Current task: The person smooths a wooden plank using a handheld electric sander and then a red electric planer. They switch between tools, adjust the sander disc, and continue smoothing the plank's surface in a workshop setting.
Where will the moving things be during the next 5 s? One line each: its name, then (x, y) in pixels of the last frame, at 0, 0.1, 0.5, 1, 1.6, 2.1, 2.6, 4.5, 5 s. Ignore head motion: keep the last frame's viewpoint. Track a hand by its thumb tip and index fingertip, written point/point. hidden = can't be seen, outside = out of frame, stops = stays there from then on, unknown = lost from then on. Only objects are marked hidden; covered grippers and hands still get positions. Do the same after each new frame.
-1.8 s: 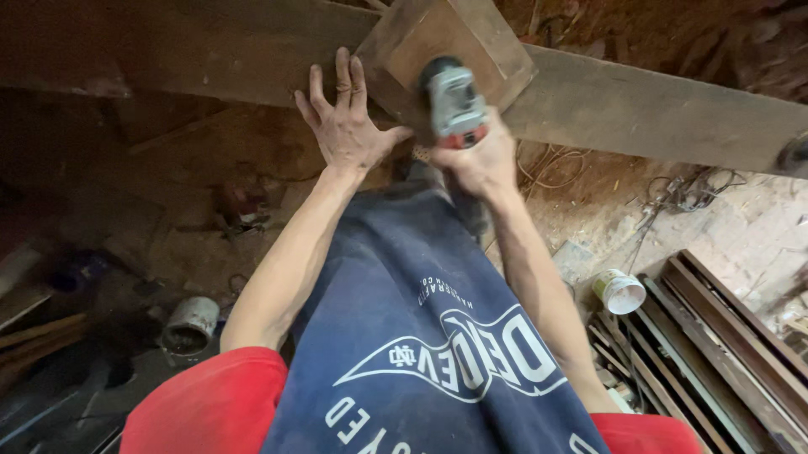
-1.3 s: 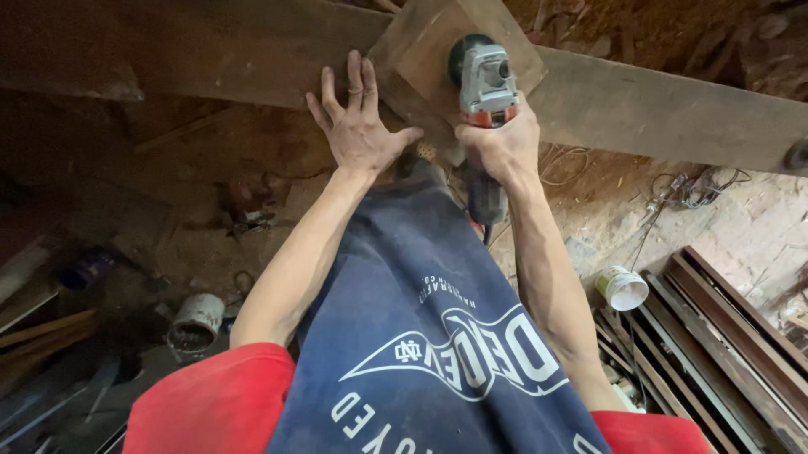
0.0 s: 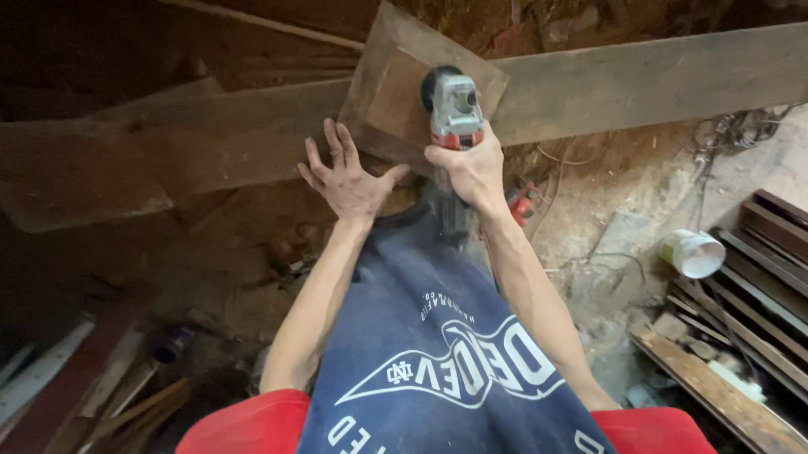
grey and red angle grinder sander: (456, 145) (458, 144) (450, 141) (532, 191) (482, 165) (477, 141) (521, 170) (451, 190) (471, 169)
light brown raised wooden panel: (420, 95) (420, 95) (420, 95) (420, 95) (420, 95) (420, 95) (408, 124) stops
left hand: (406, 170)/(339, 122) (405, 171)/(338, 123) (405, 175)/(338, 126) (399, 170)/(340, 113) (393, 149)/(351, 92) (396, 150)/(352, 94) (371, 162)/(367, 88) unknown
right hand: (433, 151)/(456, 127) (429, 147)/(450, 123) (424, 140)/(453, 121) (512, 190)/(530, 170) (450, 173)/(470, 150) (449, 150)/(466, 129) (499, 178)/(510, 157) (453, 208)/(456, 163) (459, 194)/(462, 150)

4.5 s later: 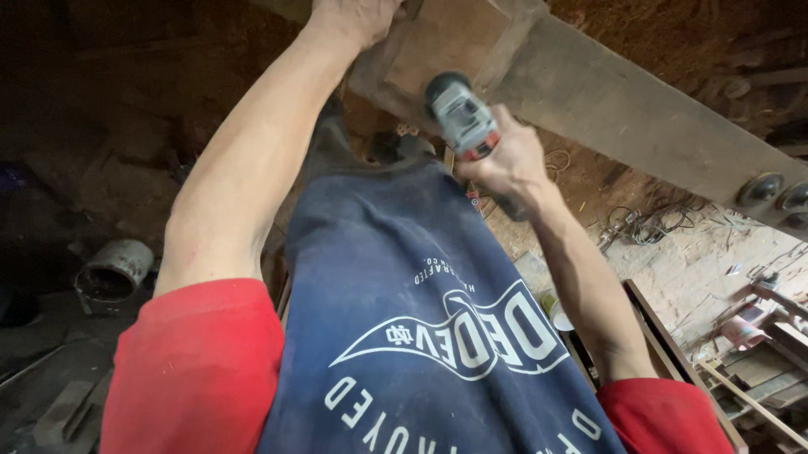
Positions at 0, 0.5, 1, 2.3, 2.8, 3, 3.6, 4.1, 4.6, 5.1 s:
grey and red angle grinder sander: (477, 141) (508, 127) (492, 90) (501, 103) (535, 102) (495, 103) (523, 107) (562, 137) (524, 99) outside
light brown raised wooden panel: (444, 48) (444, 48) (444, 48) (444, 48) (444, 48) (444, 48) (444, 48) (444, 48) outside (220, 17)
right hand: (472, 160)/(492, 115) (485, 148)/(503, 105) (470, 106)/(492, 70) (473, 116)/(496, 95) (488, 108)/(519, 95) (466, 109)/(502, 92) (486, 110)/(509, 92) (610, 128)/(571, 108) (541, 112)/(514, 76) (420, 13)/outside

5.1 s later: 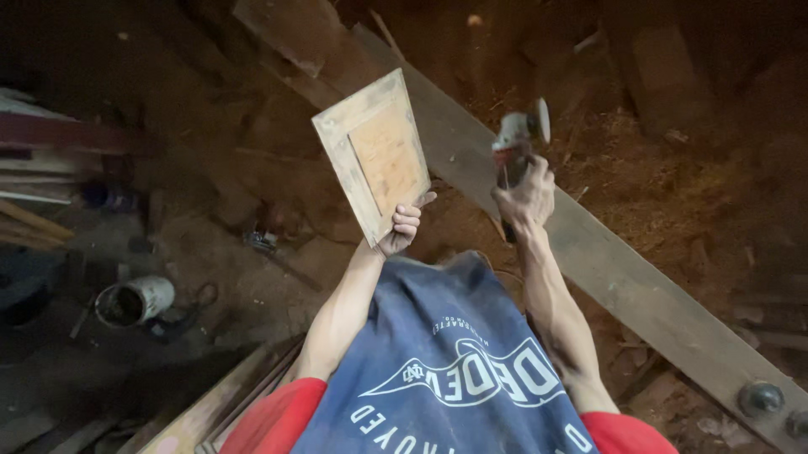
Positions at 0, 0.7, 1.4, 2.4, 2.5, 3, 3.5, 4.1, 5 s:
grey and red angle grinder sander: (514, 161) (497, 134) (665, 160) hidden hidden hidden (436, 233) (505, 284) (460, 307)
light brown raised wooden panel: (376, 154) (370, 174) (528, 205) (487, 413) (452, 420) hidden hidden hidden hidden
left hand: (399, 193)/(431, 197) (381, 215)/(392, 218) (491, 250)/(490, 249) outside outside (424, 420)/(425, 413) (391, 277)/(391, 278) (423, 243)/(422, 238) (399, 182)/(396, 179)
right hand: (497, 191)/(532, 159) (485, 181)/(508, 138) (645, 208)/(699, 181) (493, 433)/(488, 418) (463, 446)/(462, 431) (454, 381)/(455, 374) (433, 257)/(459, 240) (475, 291)/(506, 295) (441, 145)/(445, 147)

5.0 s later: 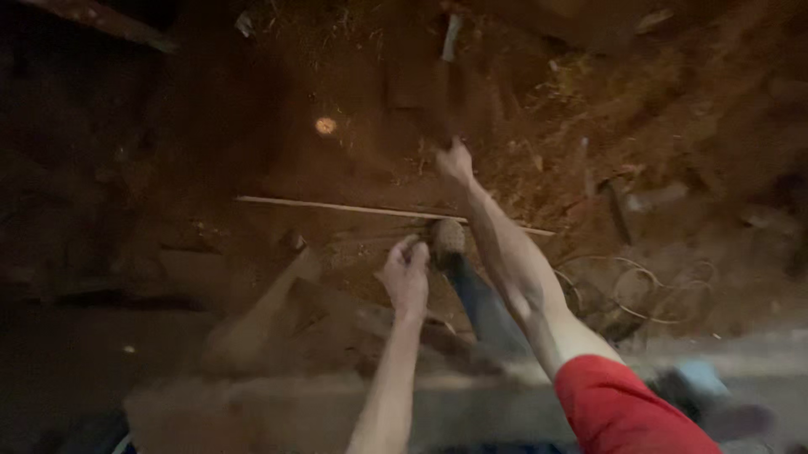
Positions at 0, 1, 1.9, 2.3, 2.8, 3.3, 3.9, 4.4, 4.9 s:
wooden panel with dark red border: (427, 101) (422, 211) (493, 292) (493, 292) (493, 292) (493, 292) (465, 325) (507, 388) (507, 388)
red electric planer: outside outside outside outside outside outside outside outside (559, 411)
left hand: (421, 246)/(415, 240) (404, 242)/(392, 237) (591, 367)/(593, 357) (638, 336)/(634, 324) (563, 356)/(557, 344) (485, 340)/(469, 329) (426, 323)/(428, 325) (415, 311)/(401, 299) (468, 307)/(467, 277)
right hand: (435, 143)/(442, 139) (431, 257)/(423, 259) (604, 355)/(602, 343) (585, 301)/(597, 306) (649, 358)/(649, 348) outside/(653, 451) outside outside (591, 432)/(573, 411)

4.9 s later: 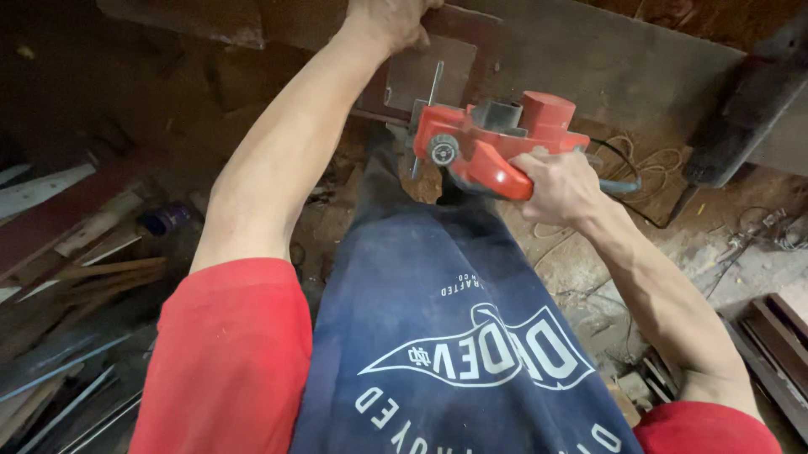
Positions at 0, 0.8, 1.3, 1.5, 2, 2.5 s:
red electric planer: (499, 146) (428, 152) (484, 145) (460, 143) (485, 148) (423, 134)
left hand: (428, 51)/(437, 7) (441, 51)/(444, 23) (448, 48)/(447, 22) (448, 46)/(440, 29) (435, 51)/(441, 31) unknown
right hand: (520, 197)/(510, 173) (447, 207)/(438, 187) (506, 191)/(497, 171) (475, 192)/(466, 170) (507, 200)/(495, 176) (423, 183)/(421, 166)

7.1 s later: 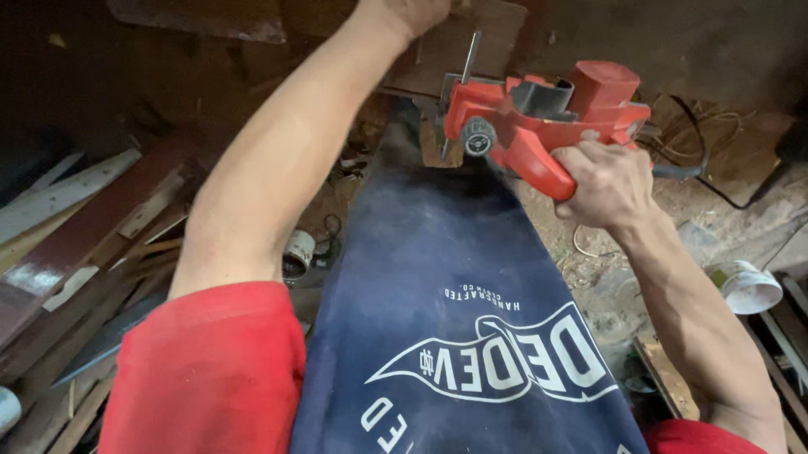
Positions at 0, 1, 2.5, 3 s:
red electric planer: (545, 129) (500, 165) (549, 112) (509, 99)
right hand: (566, 190)/(557, 159) (533, 230)/(516, 186) (587, 160)/(567, 133) (542, 150)/(529, 125)

